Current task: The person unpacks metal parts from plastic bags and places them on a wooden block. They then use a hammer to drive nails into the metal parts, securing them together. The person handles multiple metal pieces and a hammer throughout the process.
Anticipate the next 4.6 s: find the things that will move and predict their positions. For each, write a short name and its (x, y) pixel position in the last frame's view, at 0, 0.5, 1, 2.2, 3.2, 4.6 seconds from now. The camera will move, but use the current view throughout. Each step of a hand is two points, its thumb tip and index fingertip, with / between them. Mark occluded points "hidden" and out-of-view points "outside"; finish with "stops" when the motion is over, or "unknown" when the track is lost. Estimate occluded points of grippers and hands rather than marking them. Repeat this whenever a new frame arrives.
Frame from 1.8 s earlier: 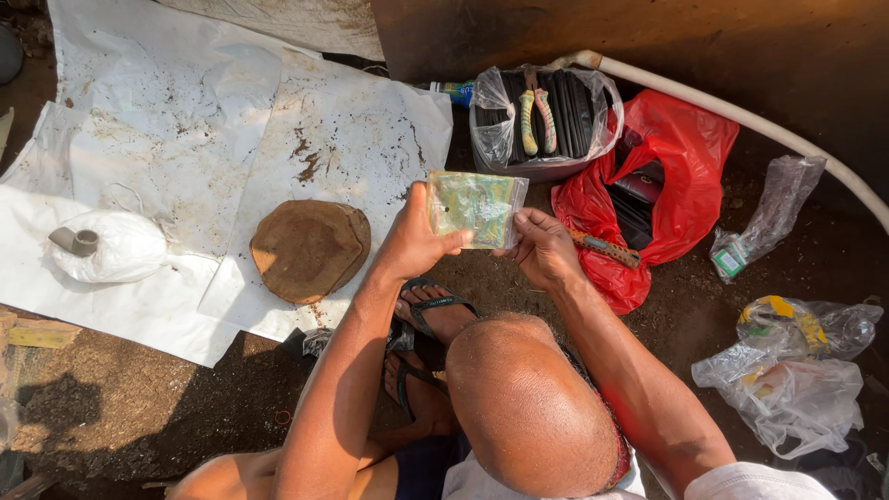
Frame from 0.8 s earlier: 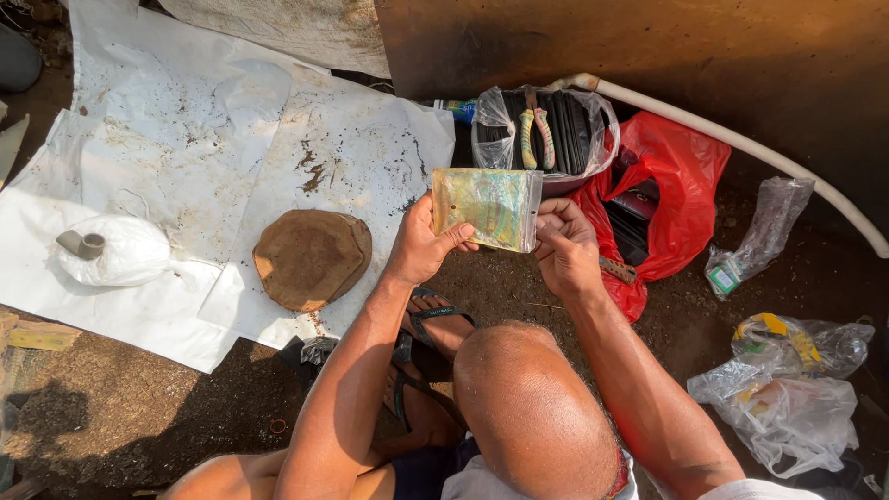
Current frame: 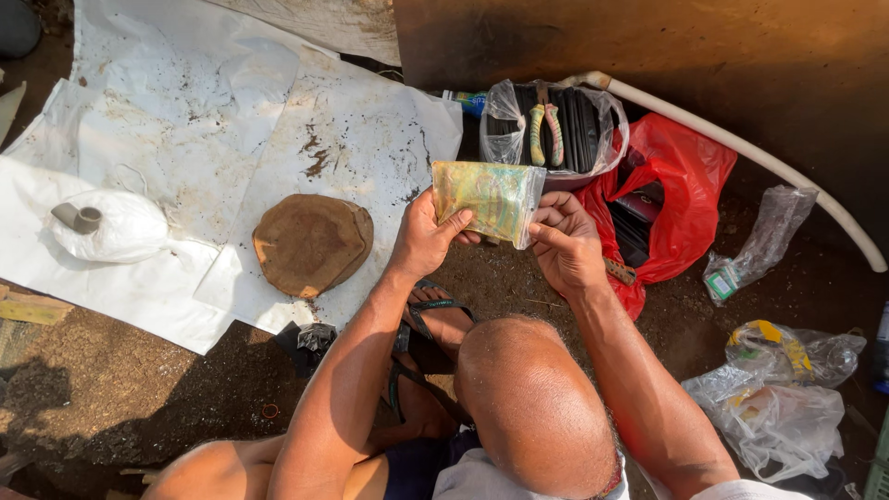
small clear yellowish zip bag: (486, 201) (485, 201) (485, 195) (505, 220) hidden hidden
round wooden block: (313, 244) (313, 244) (313, 244) (313, 244) (313, 244) (297, 223)
left hand: (471, 211)/(470, 199) (467, 209)/(464, 197) (475, 216)/(464, 199) (493, 238)/(494, 216) (386, 242)/(388, 243) (302, 255)/(273, 249)
right hand: (535, 223)/(540, 201) (535, 214)/(544, 206) (525, 225)/(519, 215) (539, 249)/(540, 248) unknown

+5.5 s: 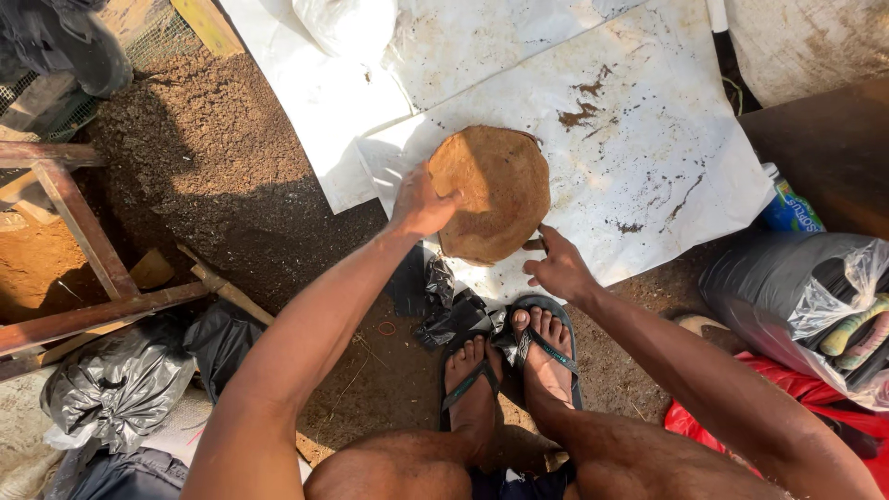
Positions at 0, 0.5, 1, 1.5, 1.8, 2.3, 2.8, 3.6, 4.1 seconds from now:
round wooden block: (488, 192) (472, 261) stops
black plastic strip: hidden hidden (512, 331) (495, 318) (492, 324) (501, 312) (521, 293) (563, 329) (548, 368)
crumpled black plastic scrap: (439, 285) (439, 285) (439, 285) (439, 285) (439, 285) (439, 285) (439, 285) (439, 285) (425, 362)
left hand: (458, 193)/(430, 160) (477, 296)/(469, 259) (395, 337)/(399, 325) (472, 332)/(465, 306) (473, 308)/(465, 301) (459, 299)/(456, 286) (472, 303)/(475, 242) (453, 275)/(437, 274) (416, 321)/(414, 300)
right hand: (528, 263)/(539, 223) (529, 310)/(514, 284) (524, 319)/(527, 320) (522, 300)/(533, 317) (520, 304)/(530, 319) (559, 299)/(556, 298) (558, 312)/(571, 306) (577, 313)/(575, 308) (558, 349)/(556, 353)

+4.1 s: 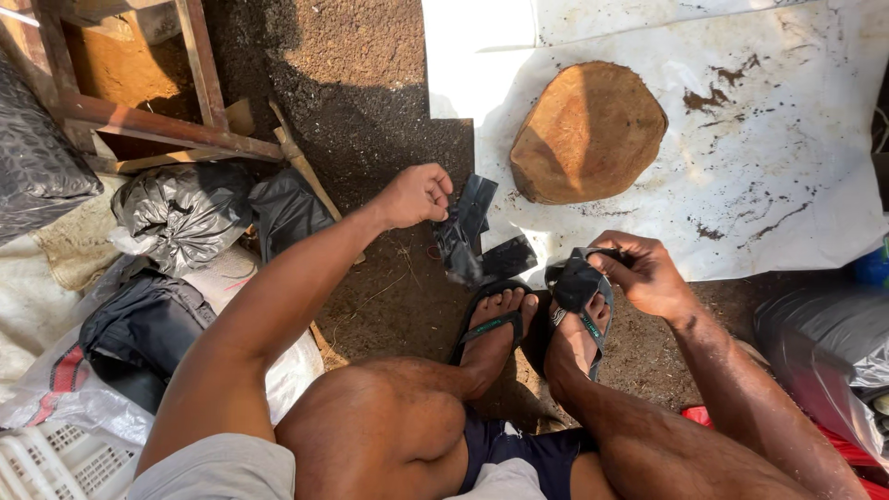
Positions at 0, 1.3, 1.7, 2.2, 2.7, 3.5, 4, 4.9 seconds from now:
black plastic strip: (578, 279) (586, 266) (570, 271) (572, 229) (578, 234) (585, 271) (583, 237) (604, 213)
black plastic strip: (475, 201) (478, 155) (550, 144) (580, 170) hidden hidden hidden hidden
black plastic strip: hidden (450, 187) (450, 187) (450, 187) (450, 187) (470, 222) (590, 175) (638, 138)
crumpled black plastic scrap: (457, 250) (424, 311) stops
left hand: (446, 218)/(448, 196) (486, 167)/(477, 164) (544, 158)/(546, 145) (569, 209)/(570, 189) (529, 179)/(539, 163) (459, 225)/(461, 222) (574, 216)/(599, 158) (593, 165)/(591, 171)
right hand: (593, 262)/(589, 266) (603, 245)/(599, 246) (590, 226)/(584, 219) (606, 195)/(614, 169) (602, 216)/(605, 217) (606, 256)/(605, 249) (603, 227)/(597, 220) (634, 189)/(629, 198)

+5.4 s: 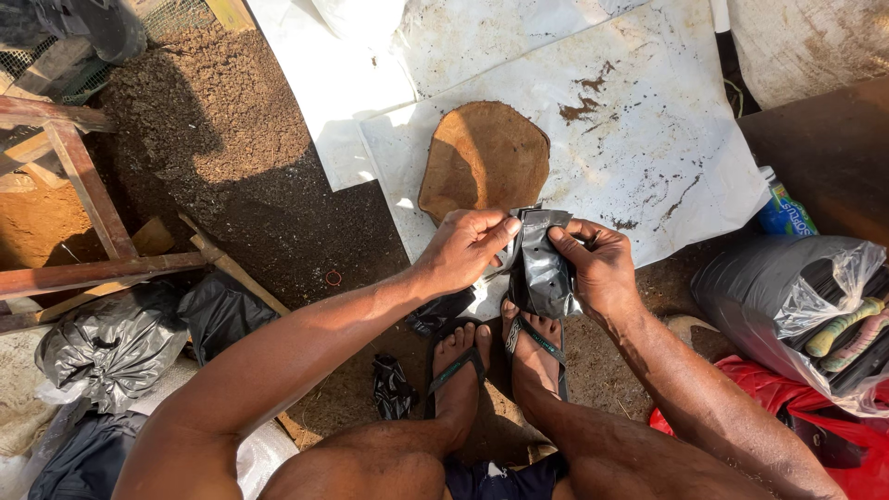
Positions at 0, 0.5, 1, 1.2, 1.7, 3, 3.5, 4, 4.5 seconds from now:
black plastic strip: (545, 264) (543, 266) (537, 266) (536, 267) (515, 277) (526, 183) (519, 193) (501, 195) (503, 194)
black plastic strip: (440, 310) (440, 310) (440, 310) (440, 310) (440, 310) (440, 310) (436, 301) (488, 268) (494, 262)
left hand: (516, 227)/(517, 241) (522, 240)/(504, 259) (520, 240)/(497, 260) (518, 236)/(496, 260) (515, 236)/(492, 255) (495, 206)/(505, 200) (503, 208)/(502, 212) (483, 214)/(499, 206) (483, 212)/(493, 187)
right hand: (555, 236)/(548, 232) (550, 236)/(547, 234) (548, 235)/(546, 242) (545, 237)/(545, 239) (541, 240)/(538, 235) (533, 196)/(545, 188) (475, 316)/(462, 292) (524, 281)/(536, 271) (512, 277)/(511, 258)

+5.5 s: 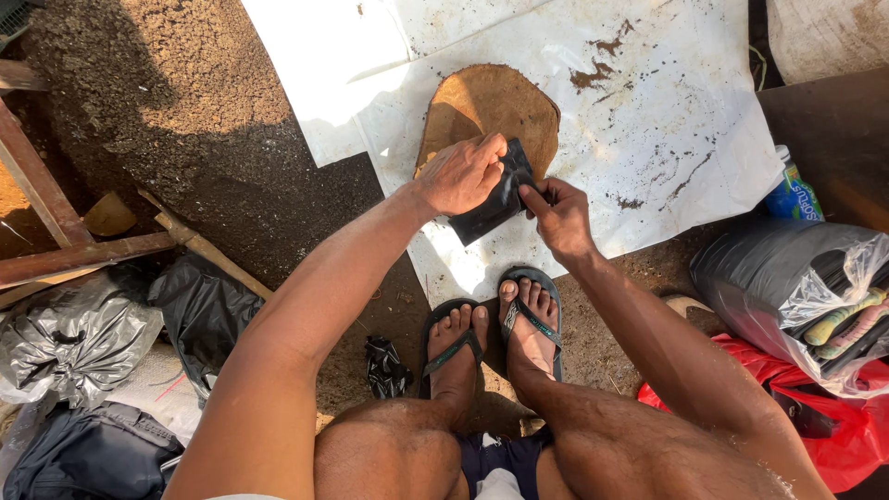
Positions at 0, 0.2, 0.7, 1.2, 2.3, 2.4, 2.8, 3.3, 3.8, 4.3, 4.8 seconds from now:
black plastic strip: (511, 164) (503, 182) (501, 181) (503, 177) (496, 179) (497, 178) (498, 179) (493, 186) (504, 168) stops
metal nail: hidden hidden hidden (563, 153) (529, 164) (530, 163) (531, 165) (518, 156) (504, 147) (495, 133) (503, 131)
left hand: (498, 167)/(495, 155) (499, 171)/(496, 156) (489, 172)/(506, 151) (488, 178)/(500, 152) (481, 176)/(500, 151) (481, 177)/(500, 151) (481, 176)/(501, 151) (499, 169)/(502, 159) (508, 157)/(504, 155) (507, 149)/(504, 142) (512, 145)/(506, 143)
right hand: (523, 191)/(528, 203) (520, 173)/(526, 183) (516, 161)/(532, 170) (570, 164)/(564, 150) (522, 169)/(520, 162) (523, 168)/(521, 162) (522, 169)/(520, 165) (513, 157)/(515, 149) (618, 237)/(619, 229) (654, 322)/(693, 297) (656, 321)/(680, 295)

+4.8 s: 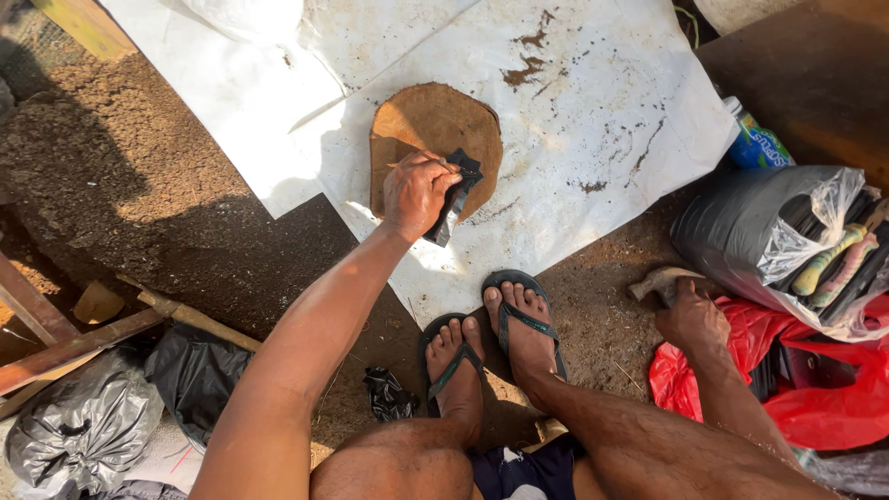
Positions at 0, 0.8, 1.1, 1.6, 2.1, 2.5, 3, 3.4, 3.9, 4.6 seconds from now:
claw hammer with orange handle: (681, 301) (524, 219) (491, 212) (511, 221) (598, 270) (584, 254) (598, 266) (589, 274) (583, 234) (583, 234)
black plastic strip: (456, 190) (450, 206) (450, 215) (451, 214) (453, 201) (449, 204) (411, 190) (412, 226) (415, 340) hidden
metal nail: (444, 164) hidden hidden hidden hidden hidden (382, 135) hidden hidden (518, 209)
left hand: (456, 174)/(451, 174) (455, 187)/(454, 185) (454, 189)/(456, 182) (454, 191)/(452, 190) (454, 194)/(456, 184) (443, 189)/(448, 185) (388, 145)/(409, 147) (417, 208)/(425, 171) (347, 152)/(358, 157) (509, 261)/(498, 234)
right hand: (664, 314)/(685, 282) (542, 235)/(547, 214) (502, 222)/(512, 203) (499, 223)/(501, 209) (575, 232)/(584, 251) (556, 225)/(563, 239) (576, 233)/(578, 250) (553, 243)/(567, 242) (438, 322)/(440, 317) (515, 226)/(497, 226)

